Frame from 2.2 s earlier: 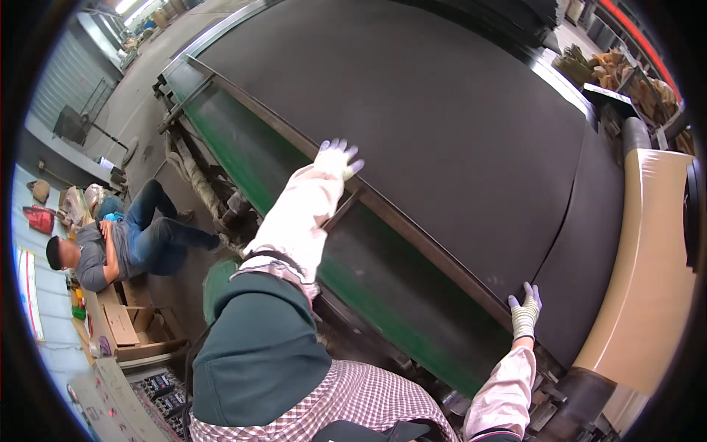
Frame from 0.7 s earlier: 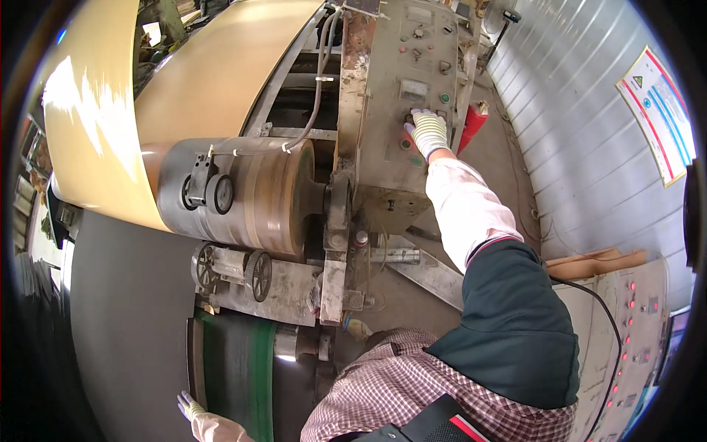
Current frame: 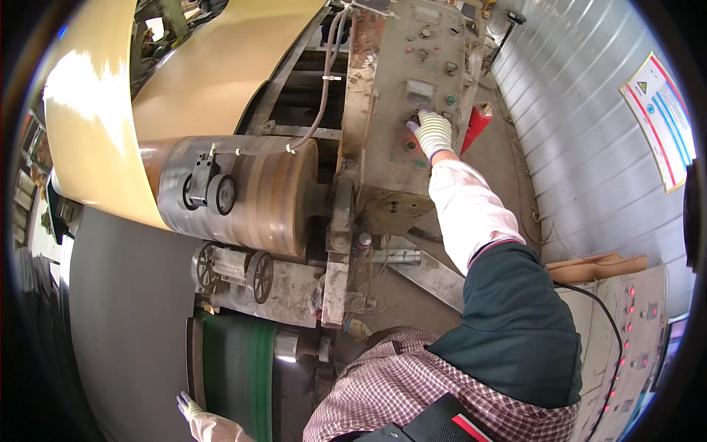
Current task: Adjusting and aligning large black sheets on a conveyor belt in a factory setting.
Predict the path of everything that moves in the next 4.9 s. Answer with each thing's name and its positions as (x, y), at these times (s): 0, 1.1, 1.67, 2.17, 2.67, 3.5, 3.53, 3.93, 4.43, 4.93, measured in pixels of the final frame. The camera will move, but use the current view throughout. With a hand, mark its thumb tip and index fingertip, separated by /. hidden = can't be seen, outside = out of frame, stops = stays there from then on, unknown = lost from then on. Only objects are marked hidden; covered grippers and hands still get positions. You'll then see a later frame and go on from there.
large black sheet: (130, 320) (173, 173) (173, 173) (173, 173) (173, 173) hidden hidden hidden hidden hidden
large black sheet: hidden hidden outside (135, 429) (129, 377) outside outside outside stops
small black control knob: (415, 122) hidden hidden hidden (396, 174) stops
left hand: (184, 392)/(177, 396) outside outside (199, 432)/(194, 433) (193, 378)/(185, 379) (203, 412)/(188, 409) (206, 418)/(190, 416) outside outside outside
right hand: (408, 123)/(421, 117) (187, 430)/(175, 428) (193, 389)/(183, 383) (227, 384)/(211, 374) (314, 367)/(303, 353) (289, 402)/(273, 398) (286, 405)/(270, 401) (271, 425)/(257, 422) outside outside

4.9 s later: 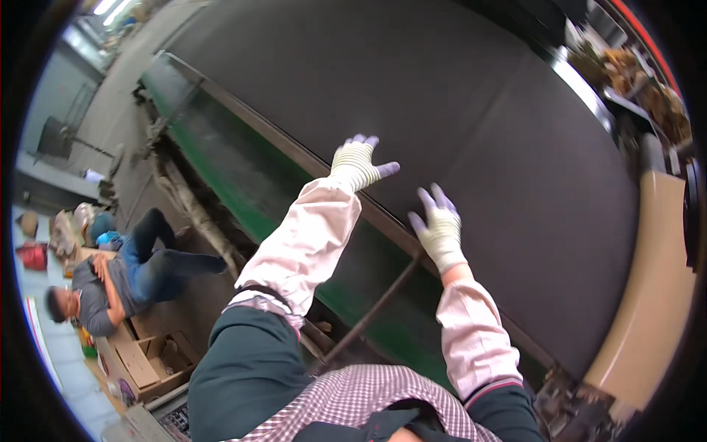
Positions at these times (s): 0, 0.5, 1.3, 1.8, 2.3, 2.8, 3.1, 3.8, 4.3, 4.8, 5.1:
large black sheet: (342, 77) (445, 106) (561, 212) (575, 244) (579, 245) (533, 203) stops
large black sheet: hidden hidden hidden hidden hidden (284, 28) (284, 28) (356, 54) (392, 75) (490, 122) (522, 175)
left hand: (396, 171)/(373, 138) (348, 145)/(337, 118) (400, 204)/(395, 180) (478, 263)/(472, 238) (485, 250)/(477, 225) (480, 318)/(487, 290) (375, 245)/(368, 216) (395, 175)/(374, 131) (354, 143)/(342, 119) (371, 166)/(371, 146) (420, 205)/(416, 182)
right hand: (412, 216)/(422, 190) (465, 260)/(487, 240) (544, 323)/(560, 314) (520, 371)/(535, 362) (475, 409)/(490, 399) (464, 399)/(478, 390) (435, 381)/(447, 370) (435, 259)/(444, 238) (459, 247)/(476, 231) (508, 297)/(523, 285) (525, 318)/(538, 311)

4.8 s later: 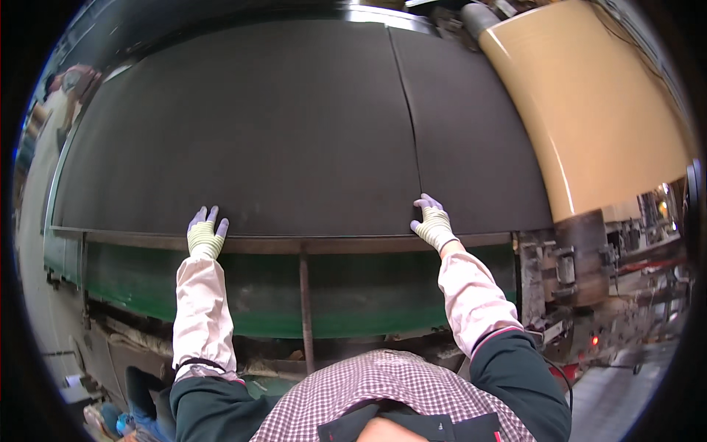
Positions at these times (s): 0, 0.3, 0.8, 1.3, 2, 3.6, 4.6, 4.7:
large black sheet: (249, 127) (303, 139) (404, 153) (436, 151) (316, 143) (436, 117) hidden hidden
large black sheet: hidden hidden hidden hidden (79, 180) (203, 131) (400, 135) (408, 136)
left hand: (224, 223)/(214, 208) (277, 221)/(263, 206) (382, 219)/(365, 203) (446, 225)/(436, 214) (375, 238)/(360, 218) (208, 209)/(192, 199) (346, 215)/(325, 200) (351, 216)/(330, 201)
right hand: (413, 224)/(418, 204) (443, 225)/(450, 211) (455, 326)/(465, 311) (458, 340)/(467, 325) (425, 322)/(426, 305) (344, 219)/(350, 199) (456, 280)/(462, 266) (453, 291)/(459, 277)

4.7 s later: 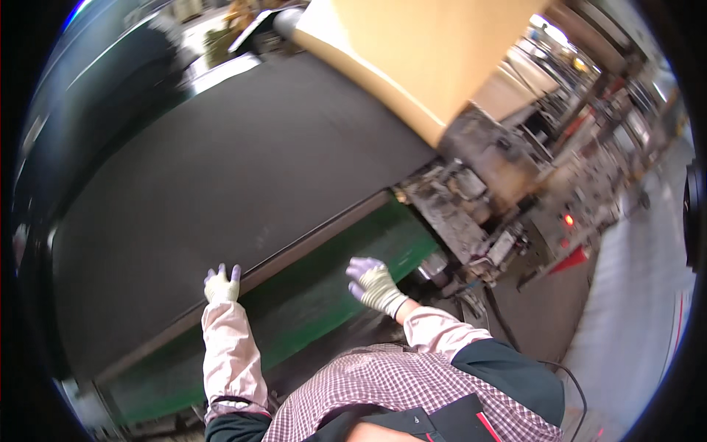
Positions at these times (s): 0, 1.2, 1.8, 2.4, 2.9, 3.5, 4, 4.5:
large black sheet: (221, 188) (275, 161) (322, 142) (338, 138) (316, 151) (315, 129) (315, 129) hidden
large black sheet: hidden hidden hidden hidden hidden (158, 232) (169, 246) (201, 200)
left hand: (238, 268)/(221, 264) (235, 256)/(224, 251) (253, 260)/(237, 248) (270, 246)/(262, 231) (280, 242)/(258, 231) (247, 261)/(238, 263) (201, 298)/(188, 298) (269, 260)/(249, 261)
right hand: (353, 282)/(351, 267) (459, 296)/(463, 289) (562, 215)/(568, 215) (565, 213)/(571, 216) (577, 206)/(580, 207) (321, 218)/(316, 196) (374, 189)/(376, 170) (370, 263)/(367, 244)

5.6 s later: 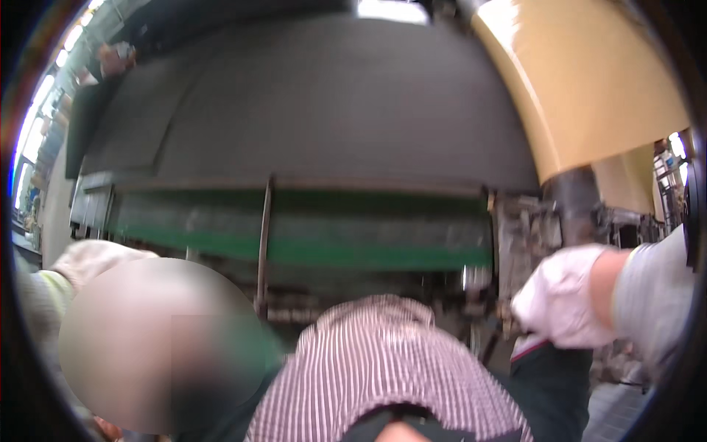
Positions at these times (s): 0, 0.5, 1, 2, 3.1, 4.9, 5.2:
large black sheet: (133, 116) (133, 116) (133, 116) (216, 108) (233, 101) (307, 40) (307, 40)
large black sheet: hidden hidden hidden hidden hidden (165, 115) (194, 106)
green plastic strap: hidden (89, 141) (89, 141) (89, 141) (89, 141) (219, 398) (203, 230)

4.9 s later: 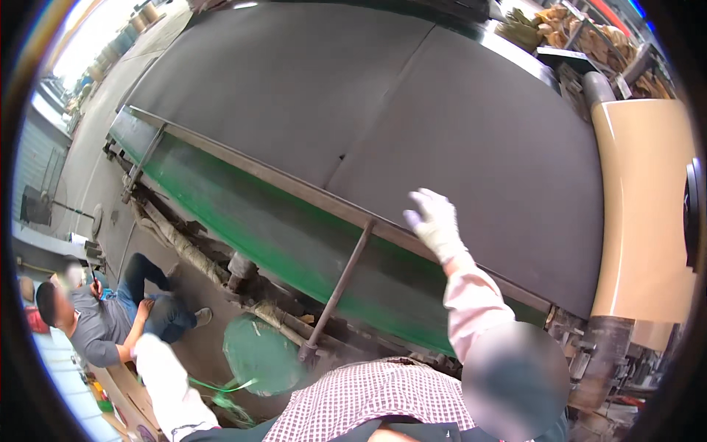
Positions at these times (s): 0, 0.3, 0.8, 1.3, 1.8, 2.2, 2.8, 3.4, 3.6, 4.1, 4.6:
large black sheet: (276, 83) (317, 89) (365, 105) (373, 122) (364, 104) (398, 121) (386, 118) (393, 99) (405, 100) (534, 178) (534, 178)
large black sheet: hidden hidden hidden hidden hidden hidden (151, 56) (151, 56) (185, 44) (221, 40) (239, 47)
green plastic strap: (219, 389) (286, 260) (320, 252) (291, 266) (295, 174) (276, 223) hidden hidden hidden hidden hidden
left hand: (160, 327)/(151, 325) (306, 164)/(296, 133) (351, 187)/(345, 171) (319, 192)/(310, 177) (362, 193)/(350, 175) (447, 227)/(426, 209) (238, 239)/(213, 215) (224, 153)/(208, 133) (239, 121)/(226, 108) (300, 146)/(282, 119) (277, 144)/(264, 125)
right hand: (414, 215)/(421, 197) (388, 215)/(401, 190) (460, 240)/(475, 219) (512, 269)/(520, 251) (523, 268)/(536, 248) (490, 276)/(502, 255) (486, 275)/(498, 256) (468, 222)/(477, 225) (487, 241)/(499, 242) (325, 149)/(329, 132) (377, 197)/(392, 175)

